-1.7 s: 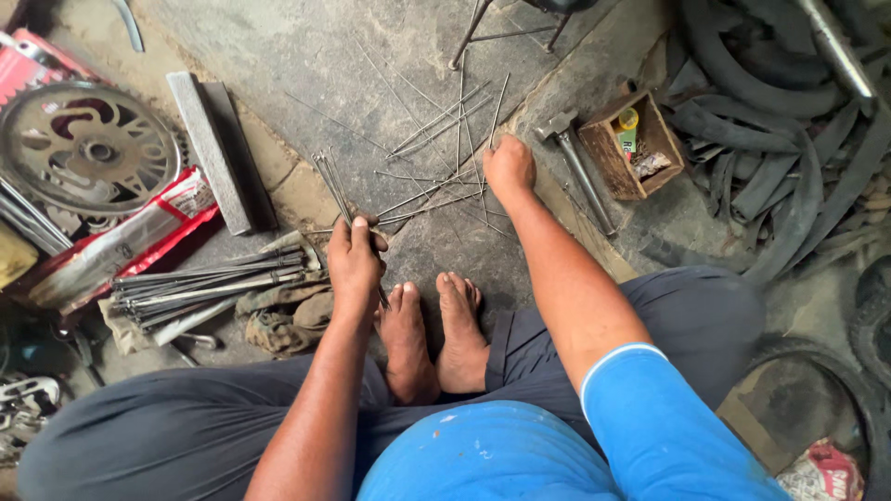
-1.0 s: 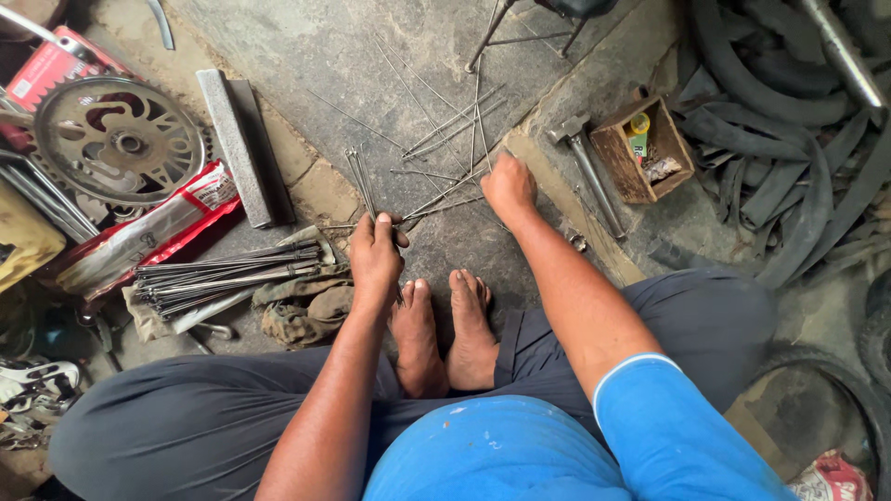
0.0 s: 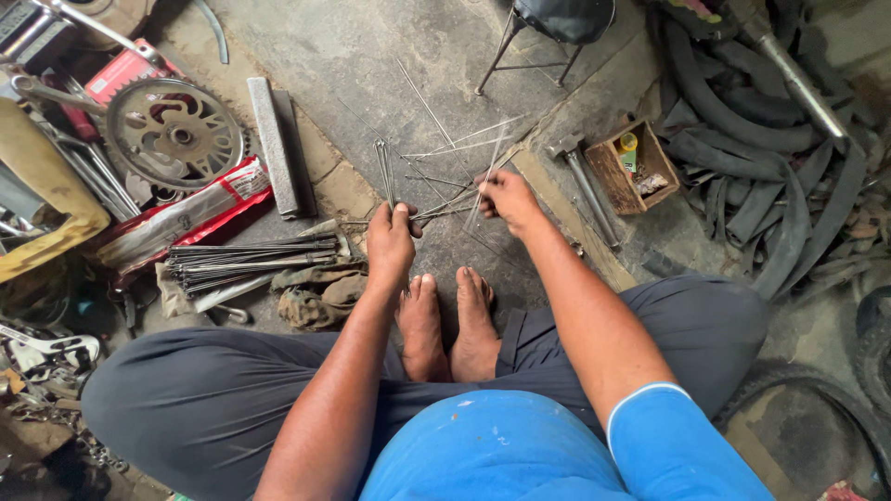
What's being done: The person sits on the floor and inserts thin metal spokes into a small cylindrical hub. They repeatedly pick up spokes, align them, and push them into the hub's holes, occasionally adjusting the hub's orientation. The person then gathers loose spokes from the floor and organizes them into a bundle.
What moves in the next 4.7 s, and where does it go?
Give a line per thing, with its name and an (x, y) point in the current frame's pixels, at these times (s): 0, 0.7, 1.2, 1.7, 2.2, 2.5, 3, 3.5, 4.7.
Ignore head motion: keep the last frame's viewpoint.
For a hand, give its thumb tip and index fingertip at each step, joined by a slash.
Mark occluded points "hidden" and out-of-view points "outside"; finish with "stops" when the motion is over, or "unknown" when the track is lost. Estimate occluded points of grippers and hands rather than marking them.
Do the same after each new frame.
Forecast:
bundle of metal spokes: (390, 206) (406, 207) (403, 205) (429, 230) (434, 231) (416, 219) (407, 220) (392, 213) (373, 225)
thin metal spoke: (487, 178) (524, 167) (526, 174) (544, 163) (510, 168) (448, 255) (458, 220) (443, 248) hidden
thin metal spoke: (490, 174) (519, 170) (521, 177) (539, 164) (508, 170) (442, 225) (409, 216) hidden hidden
left hand: (400, 206)/(411, 213) (433, 207)/(434, 196) (432, 208)/(434, 199) (452, 234)/(455, 235) (451, 237)/(463, 229) (439, 217)/(442, 216) (426, 210)/(430, 215) (416, 205)/(419, 193) (379, 215)/(383, 208)
right hand: (475, 183)/(471, 179) (512, 172)/(510, 162) (515, 180)/(513, 171) (525, 178)/(520, 170) (502, 181)/(492, 170) (448, 247)/(442, 246) (456, 240)/(443, 231) (455, 268)/(438, 266) (509, 170)/(501, 158)

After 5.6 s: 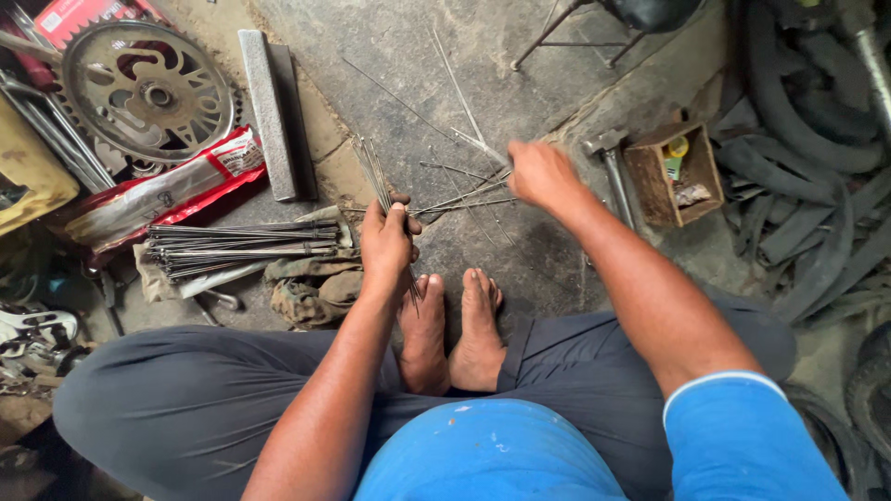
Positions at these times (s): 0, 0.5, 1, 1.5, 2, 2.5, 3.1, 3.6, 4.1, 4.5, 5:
bundle of metal spokes: (387, 213) (397, 209) (418, 211) (444, 238) (471, 257) (471, 254) (474, 254) (473, 254) (418, 215) (403, 213) (356, 201)
thin metal spoke: (508, 161) (489, 253) (462, 239) (506, 212) (519, 211) (520, 205) (531, 205) (521, 204) (461, 232) (468, 234) hidden
thin metal spoke: (512, 164) (492, 251) (463, 240) (509, 208) (519, 210) (521, 202) (527, 202) (518, 201) (425, 216) hidden hidden
left hand: (397, 205)/(404, 200) (415, 204)/(420, 201) (450, 215)/(451, 202) (477, 246)/(476, 240) (502, 288)/(503, 269) (503, 287)/(504, 267) (498, 289)/(507, 257) (491, 290)/(507, 261) (451, 216)/(450, 212) (429, 207)/(431, 208) (370, 188)/(386, 188)
right hand: (522, 169)/(520, 160) (488, 247)/(481, 238) (461, 251)/(451, 220) (502, 220)/(503, 196) (518, 205)/(514, 180) (521, 195)/(517, 168) (528, 188)/(536, 157) (517, 191)/(524, 161) (459, 249)/(457, 223) (476, 242)/(469, 219) (575, 196)/(580, 180)

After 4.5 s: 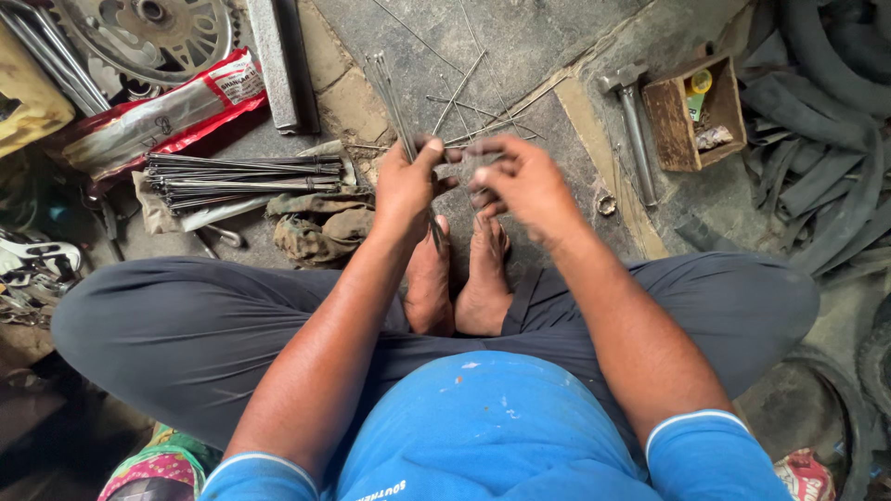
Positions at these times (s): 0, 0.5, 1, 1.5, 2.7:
bundle of metal spokes: (408, 147) (360, 133) (366, 140) (421, 153) (359, 137)
thin metal spoke: (458, 93) (458, 93) (450, 99) (491, 66) hidden
left hand: (436, 141)/(438, 143) (374, 118)/(391, 121) (379, 131)/(384, 136) (449, 146)/(451, 148) (374, 135)/(383, 128)
right hand: (483, 177)/(477, 153) (588, 142)/(594, 126) (447, 110)/(446, 110) (492, 80)/(494, 83) (614, 148)/(619, 135)

